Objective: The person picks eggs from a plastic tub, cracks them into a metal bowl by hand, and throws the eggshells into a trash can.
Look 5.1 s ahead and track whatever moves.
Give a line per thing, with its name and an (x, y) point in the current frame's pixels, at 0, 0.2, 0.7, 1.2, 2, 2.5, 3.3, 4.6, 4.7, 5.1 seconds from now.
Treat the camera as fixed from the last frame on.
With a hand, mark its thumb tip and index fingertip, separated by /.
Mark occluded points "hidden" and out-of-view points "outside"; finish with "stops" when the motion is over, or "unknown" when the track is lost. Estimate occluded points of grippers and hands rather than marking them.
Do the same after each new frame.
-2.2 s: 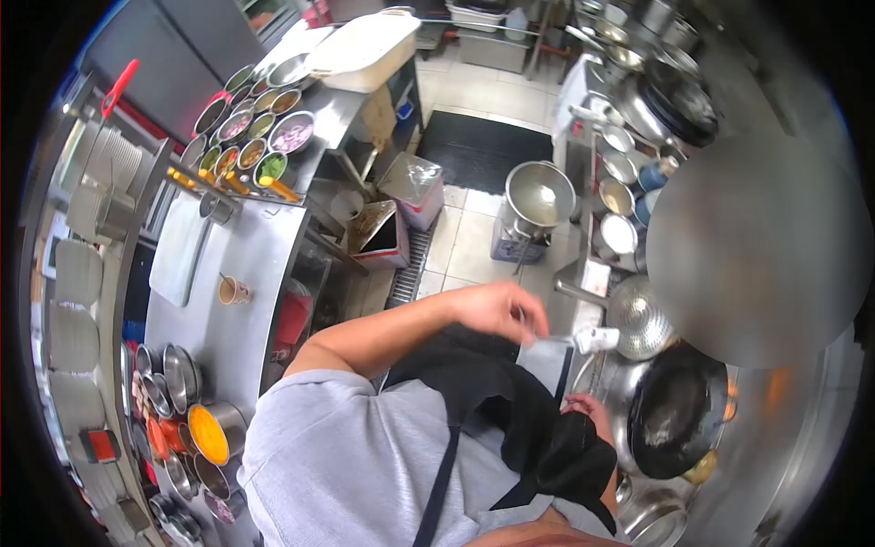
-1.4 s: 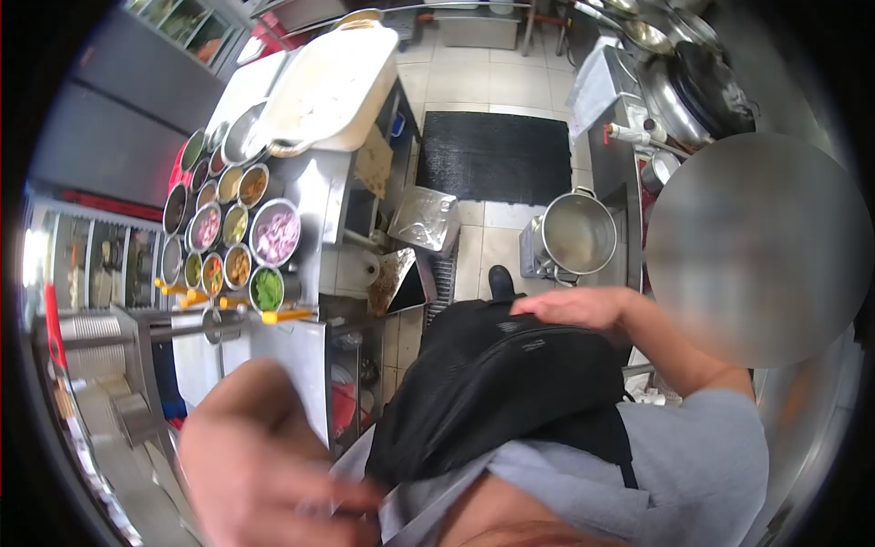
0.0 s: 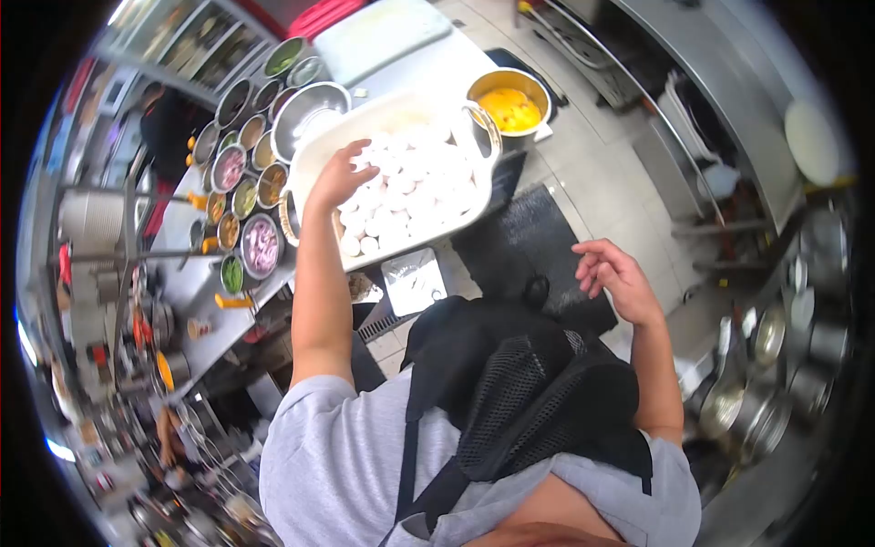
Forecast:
white egg: hidden hidden hidden (369, 145) (539, 62) (518, 54) (499, 100) hidden hidden hidden
white egg: hidden hidden hidden hidden (526, 135) (477, 164) (466, 178) (522, 62) (531, 56) (528, 66)
left hand: (375, 171)/(367, 143) (387, 183)/(385, 155) (391, 179)/(383, 160) (387, 151)/(367, 140) (517, 125)/(506, 121) (462, 154)/(457, 144) (450, 172)/(442, 162) (516, 62)/(489, 74) (482, 82)/(457, 81) (445, 141)/(418, 138)
right hand: (593, 262)/(575, 252) (621, 214)/(604, 212) (544, 148)/(535, 153) (526, 99)/(515, 103) (537, 63)/(525, 63) (521, 63)/(508, 48) (503, 110)/(489, 95) (528, 68)/(509, 56) (530, 53)/(517, 50) (530, 74)/(517, 58)

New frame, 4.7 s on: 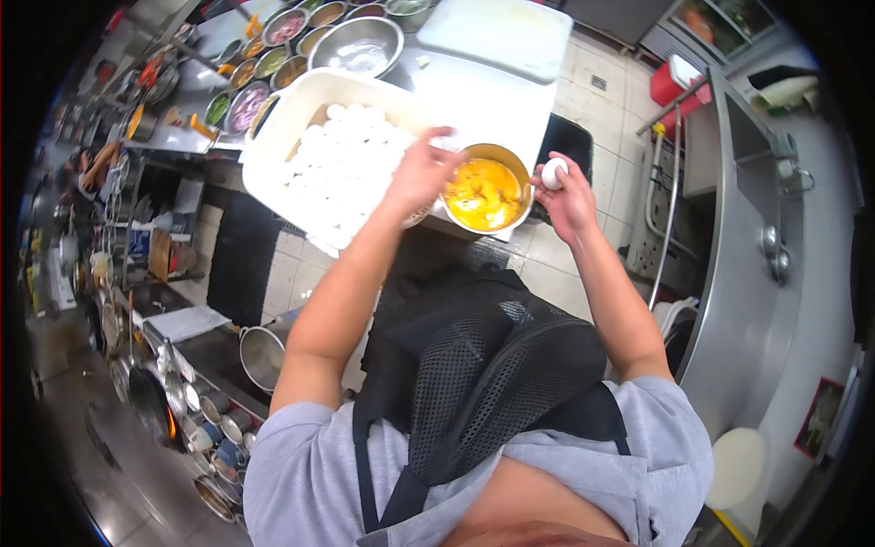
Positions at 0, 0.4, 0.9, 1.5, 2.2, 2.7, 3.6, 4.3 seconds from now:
white egg: (554, 172) (541, 177) (482, 182) (541, 135) hidden hidden hidden hidden
white egg: hidden hidden (392, 141) (349, 163) (549, 152) (522, 166) (498, 160) hidden
white egg: hidden hidden hidden (349, 194) (443, 199) (396, 202) (389, 209) (511, 166)
left hand: (459, 155)/(450, 133) (409, 166)/(396, 142) (392, 155)/(383, 132) (331, 159)/(344, 157) (449, 147)/(457, 167) (390, 156)/(405, 168) (378, 169)/(388, 172) (460, 154)/(438, 128)
right hand: (553, 170)/(551, 155) (535, 185)/(541, 161) (475, 189)/(481, 172) (523, 139)/(541, 120) (538, 161)/(548, 135) (510, 177)/(517, 154) (482, 169)/(500, 150) (497, 182)/(500, 152)

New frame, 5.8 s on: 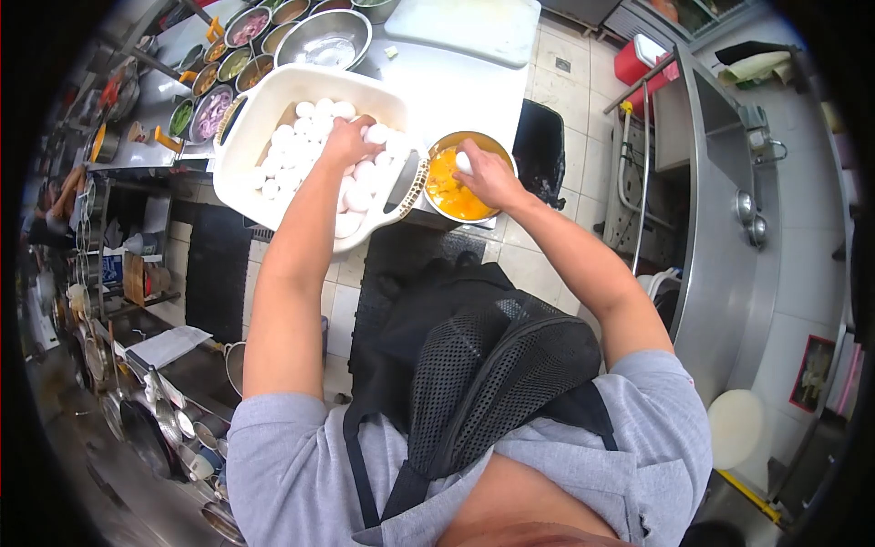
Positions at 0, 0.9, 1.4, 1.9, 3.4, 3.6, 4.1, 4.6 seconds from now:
white egg: (463, 161) (549, 114) hidden hidden hidden hidden hidden hidden
white egg: (376, 134) (357, 146) (464, 152) (524, 149) (469, 156) (492, 135) (555, 149) hidden
white egg: hidden hidden hidden (391, 164) (359, 177) (376, 171) (470, 165) (514, 161)
white egg: hidden (359, 178) (426, 179) (375, 193) (352, 208) (369, 204) (442, 185) (410, 198)
left hand: (379, 150)/(373, 122) (352, 143)/(356, 129) (460, 158)/(455, 146) (384, 165)/(383, 144) (353, 182)/(352, 160) (375, 180)/(372, 152) (470, 155)/(458, 156) (419, 155)/(429, 165)
right hand: (455, 176)/(462, 153) (537, 125)/(556, 83) (472, 161)/(455, 131) (520, 162)/(523, 136) (459, 164)/(468, 145) (480, 140)/(487, 127) (479, 186)/(467, 145) (511, 174)/(507, 149)

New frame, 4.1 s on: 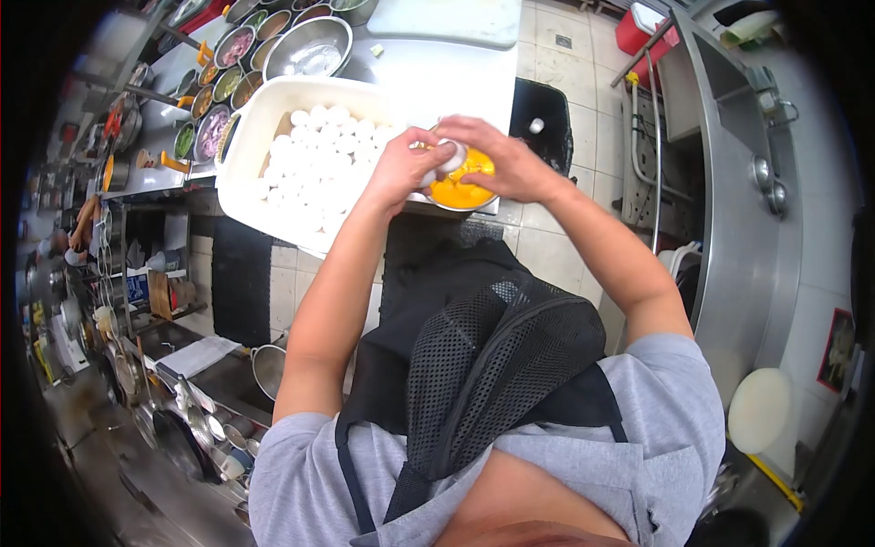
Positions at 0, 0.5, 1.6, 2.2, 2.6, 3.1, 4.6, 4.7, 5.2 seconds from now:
white egg: (451, 153) (505, 143) (454, 140) (539, 104) hidden hidden hidden hidden hidden
white egg: (427, 176) (397, 193) (355, 206) (406, 160) (519, 153) (508, 150) (456, 126) (462, 127) hidden
white egg: hidden hidden hidden hidden hidden hidden (352, 118) (344, 114) (390, 132)
left hand: (450, 143)/(441, 145) (398, 150)/(414, 158) (342, 172)/(357, 170) (422, 172)/(402, 144) (382, 100)/(362, 86) (351, 130)/(329, 104) (360, 129)/(346, 109) (355, 125)/(339, 107) (407, 137)/(388, 124)
right hand: (463, 173)/(442, 134) (504, 157)/(496, 132) (443, 151)/(459, 130) (530, 107)/(550, 85) (529, 139)/(514, 138) (510, 162)/(505, 134) (441, 138)/(459, 116) (446, 140)/(462, 117) (503, 132)/(498, 83)

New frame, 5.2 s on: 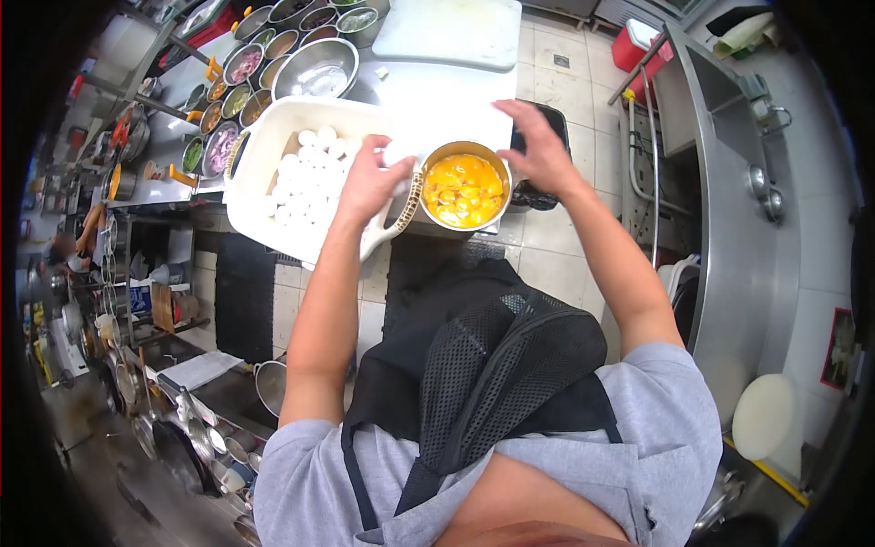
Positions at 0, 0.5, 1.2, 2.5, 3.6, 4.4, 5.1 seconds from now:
white egg: (396, 153) (524, 152) (465, 165) hidden hidden hidden hidden
white egg: hidden (448, 201) (379, 241) (462, 177) (461, 175) (524, 110) hidden
white egg: hidden hidden hidden hidden hidden (344, 236) (510, 146)
left hand: (412, 158)/(394, 145) (469, 177)/(453, 163) (392, 212)/(388, 195) (474, 181)/(436, 153) (350, 247)/(342, 218) (342, 250)/(345, 229) (431, 152)/(436, 174)
right hand: (503, 153)/(498, 106) (516, 160)/(514, 139) (456, 174)/(457, 156) (468, 194)/(453, 154) (452, 184)/(458, 163) (503, 120)/(519, 97) (515, 148)/(504, 136)

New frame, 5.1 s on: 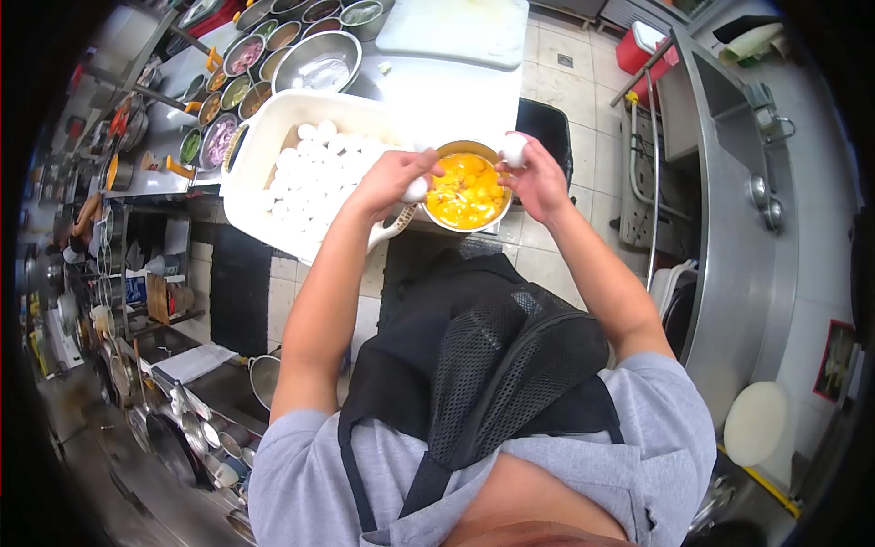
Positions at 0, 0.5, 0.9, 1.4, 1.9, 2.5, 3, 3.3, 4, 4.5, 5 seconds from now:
white egg: (514, 148) (526, 156) (460, 166) (467, 157) hidden hidden hidden hidden hidden hidden hidden
white egg: (416, 189) (367, 217) (351, 230) (342, 215) (407, 167) (527, 165) (494, 167) (468, 167) (518, 121) hidden hidden
white egg: hidden hidden hidden hidden hidden hidden (344, 210) (345, 206) (350, 166) (488, 163) (502, 160)
white egg: hidden hidden hidden hidden hidden hidden hidden hidden (348, 205) (445, 199) (399, 208)
left hand: (434, 152)/(438, 174) (368, 174)/(393, 189) (347, 193)/(371, 201) (340, 208)/(341, 197) (414, 175)/(392, 152) (345, 207)/(327, 187) (350, 225)/(343, 198) (351, 221)/(343, 198) (355, 177)/(357, 155) (473, 173)/(460, 170) (419, 176)/(422, 169)
right hand: (519, 150)/(509, 137) (514, 163)/(523, 143) (445, 179)/(463, 154) (452, 165)/(469, 148) (491, 173)/(487, 123) (520, 171)/(523, 144) (485, 175)/(488, 151) (460, 177)/(468, 157) (508, 133)/(517, 105) (486, 181)/(479, 150) (493, 172)/(501, 147)

